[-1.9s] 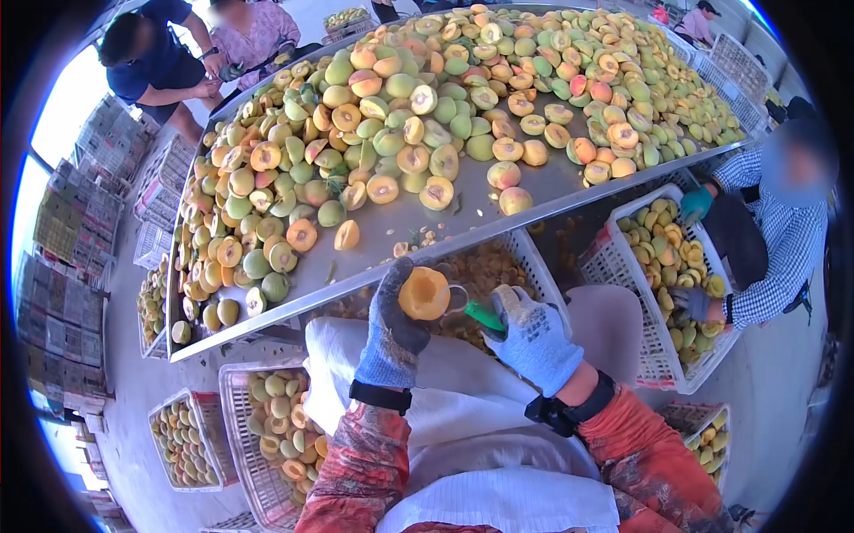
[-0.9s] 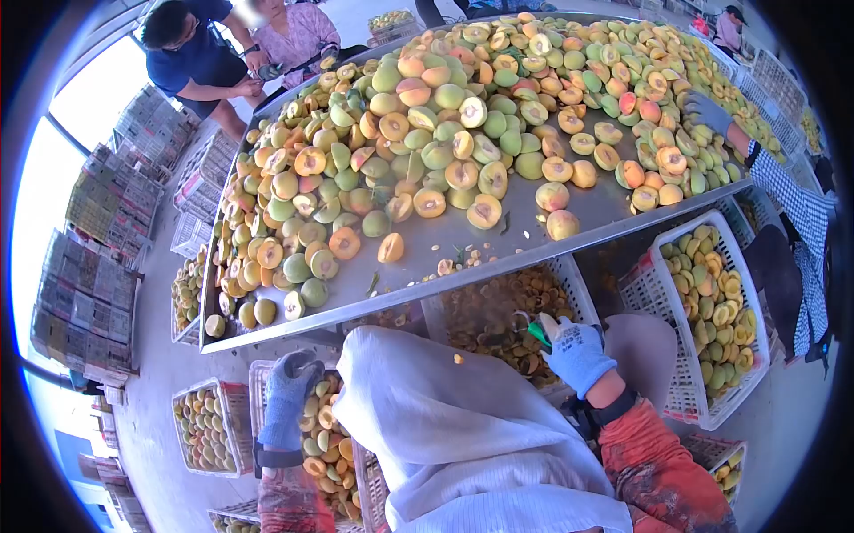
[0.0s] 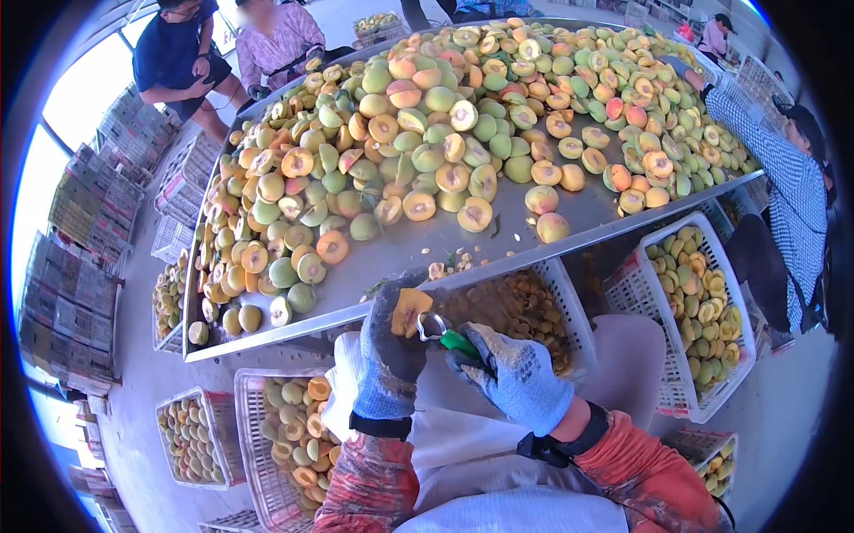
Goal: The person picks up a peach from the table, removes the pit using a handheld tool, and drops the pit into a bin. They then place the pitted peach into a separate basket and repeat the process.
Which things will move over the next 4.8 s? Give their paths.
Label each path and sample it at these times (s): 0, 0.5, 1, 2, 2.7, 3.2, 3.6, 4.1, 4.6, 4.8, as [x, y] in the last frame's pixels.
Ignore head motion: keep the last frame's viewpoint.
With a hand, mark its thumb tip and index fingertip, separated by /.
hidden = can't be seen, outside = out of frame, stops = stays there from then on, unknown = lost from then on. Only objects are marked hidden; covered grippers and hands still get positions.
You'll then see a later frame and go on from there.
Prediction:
green-handled pitting tool: [452, 340] [456, 377] [492, 338] [549, 329] [545, 329] [466, 348] [446, 383] [458, 400] [482, 377] [482, 386]
yellow peach half: [410, 312] [433, 350] [472, 313] hidden hidden hidden hidden hidden hidden hidden
yellow-green peach half: [475, 215] [475, 215] [475, 215] [475, 215] [494, 226] [428, 325] [422, 361] [442, 362] [469, 350] [467, 351]
left hand: [391, 293]/[409, 275] [430, 334]/[431, 314] [449, 280]/[470, 270] [292, 379]/[292, 378] [496, 235]/[474, 215] [402, 301]/[430, 285] [421, 365]/[403, 330] [415, 348]/[418, 325] [453, 326]/[455, 311] [446, 325]/[459, 317]
right hand: [462, 367]/[473, 328] [454, 410]/[465, 368] [496, 367]/[509, 327] [543, 340]/[557, 329] [545, 348]/[552, 336] [468, 376]/[484, 334] [446, 414]/[463, 373] [449, 424]/[450, 423] [475, 406]/[495, 363] [473, 428]/[482, 382]

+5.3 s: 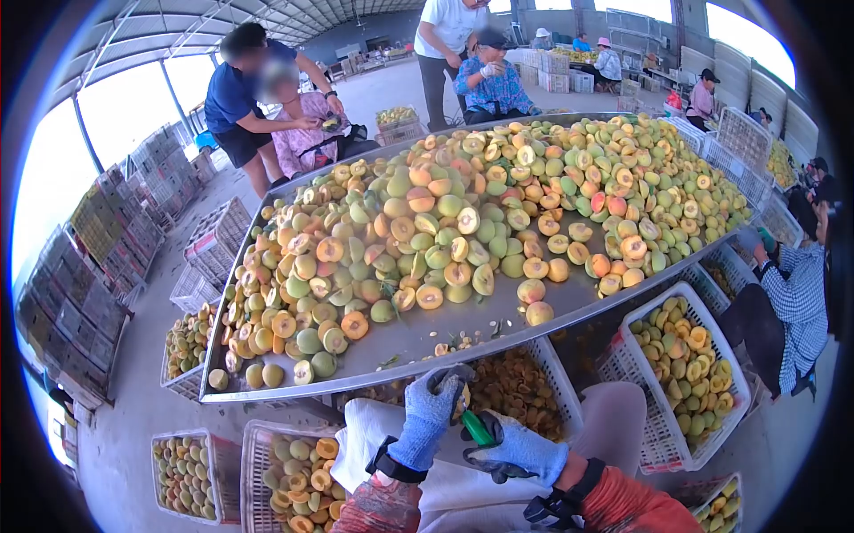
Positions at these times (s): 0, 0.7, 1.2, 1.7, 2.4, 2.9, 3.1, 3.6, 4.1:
green-handled pitting tool: [474, 425] [500, 409] [527, 377] [493, 389] [439, 424] [435, 416] [433, 427] [441, 434] [497, 388]
yellow-green peach half: [460, 398] [488, 378] [469, 353] [439, 369] [384, 391] [418, 397] [418, 407] [432, 410] [395, 400]
left hand: [457, 377]/[465, 372] [486, 361]/[495, 357] [442, 340]/[464, 335] [413, 355]/[437, 345] [352, 373]/[390, 365] [401, 375]/[416, 367] [405, 382]/[418, 377] [442, 407]/[433, 382] [376, 377]/[393, 379]
right hand: [467, 457]/[468, 423] [506, 426]/[483, 413] [520, 394]/[529, 385] [483, 406]/[490, 405] [442, 444]/[446, 419] [430, 435]/[450, 422] [432, 444]/[450, 432] [441, 452]/[449, 451] [500, 388]/[482, 413]

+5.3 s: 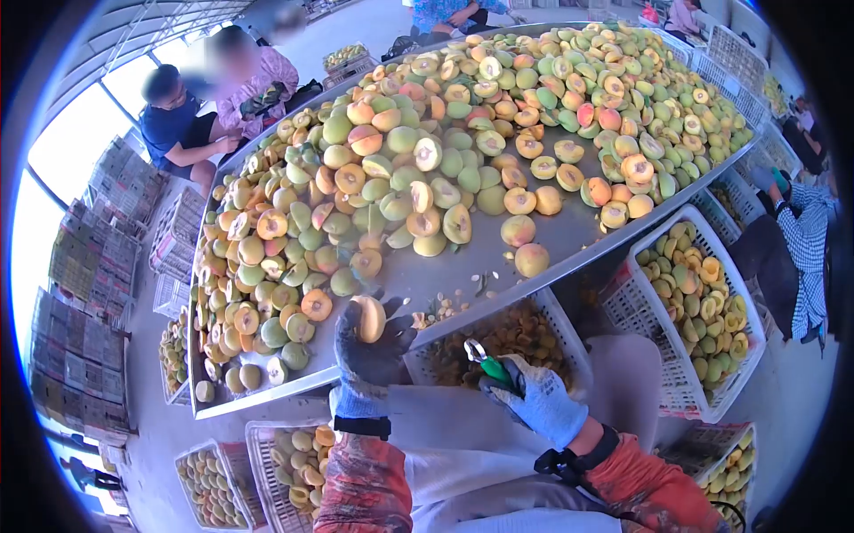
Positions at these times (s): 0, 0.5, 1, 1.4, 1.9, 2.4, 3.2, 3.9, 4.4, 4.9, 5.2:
green-handled pitting tool: [491, 366] [430, 427] [424, 444] [429, 443] [444, 442] [427, 449] [432, 422] [429, 430] [429, 443] [464, 407] [499, 383]
yellow peach half: [370, 318] [399, 413] [392, 435] [401, 437] [422, 407] [411, 408] [413, 389] [419, 378] [421, 397] [450, 360] [480, 341]
left hand: [357, 306]/[382, 293] [370, 417]/[376, 387] [361, 440]/[374, 414] [384, 431]/[382, 411] [394, 402]/[392, 385] [382, 398]/[381, 380] [402, 369]/[408, 357] [394, 360]/[405, 346] [417, 373]/[435, 366] [453, 340]/[466, 332] [478, 326]/[481, 308]
right hand: [485, 392]/[498, 367] [441, 449]/[443, 408] [438, 466]/[436, 429] [431, 473]/[440, 438] [453, 462]/[451, 423] [421, 485]/[418, 444] [430, 460]/[435, 416] [421, 475]/[426, 430] [421, 483]/[415, 447] [464, 438]/[443, 424] [499, 417]/[479, 398]

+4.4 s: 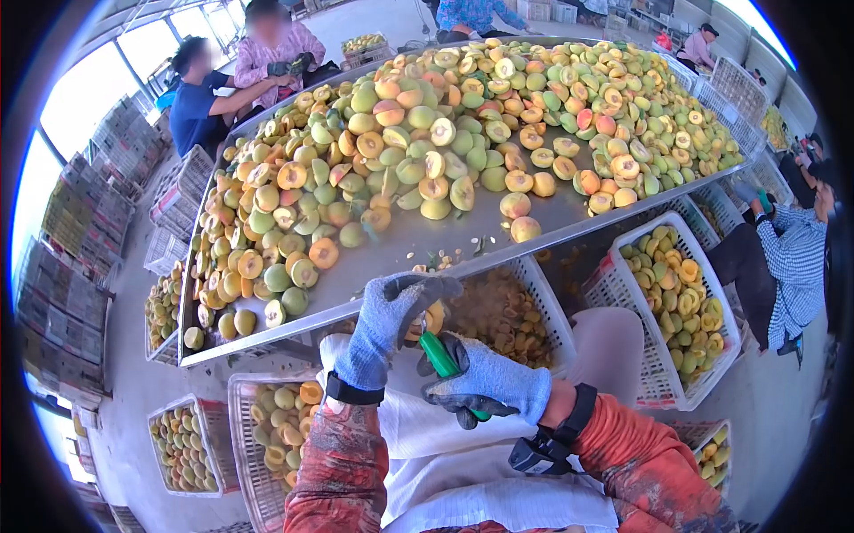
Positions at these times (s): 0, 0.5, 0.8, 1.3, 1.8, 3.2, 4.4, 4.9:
green-handled pitting tool: [436, 353] [471, 317] [501, 303] [496, 306] [482, 335] [485, 342] [430, 329] [400, 365]
yellow peach half: [427, 320] [456, 289] [482, 280] [458, 287] [442, 330] [336, 345] hidden hidden
orange peach half: [323, 253] [323, 253] [323, 253] [323, 253] [323, 253] [323, 253] [349, 295] [381, 347]
left hand: [432, 284]/[445, 285] [462, 266]/[471, 265] [481, 263]/[483, 253] [434, 267]/[447, 252] [439, 324]/[445, 302] [317, 332]/[326, 317] [329, 281]/[350, 266] [365, 341]/[364, 318]
right hand: [427, 392]/[421, 362] [472, 341]/[450, 336] [501, 329]/[482, 318] [491, 316]/[485, 310] [477, 362]/[487, 334] [473, 366]/[472, 350] [436, 355]/[441, 317] [401, 388]/[412, 363]

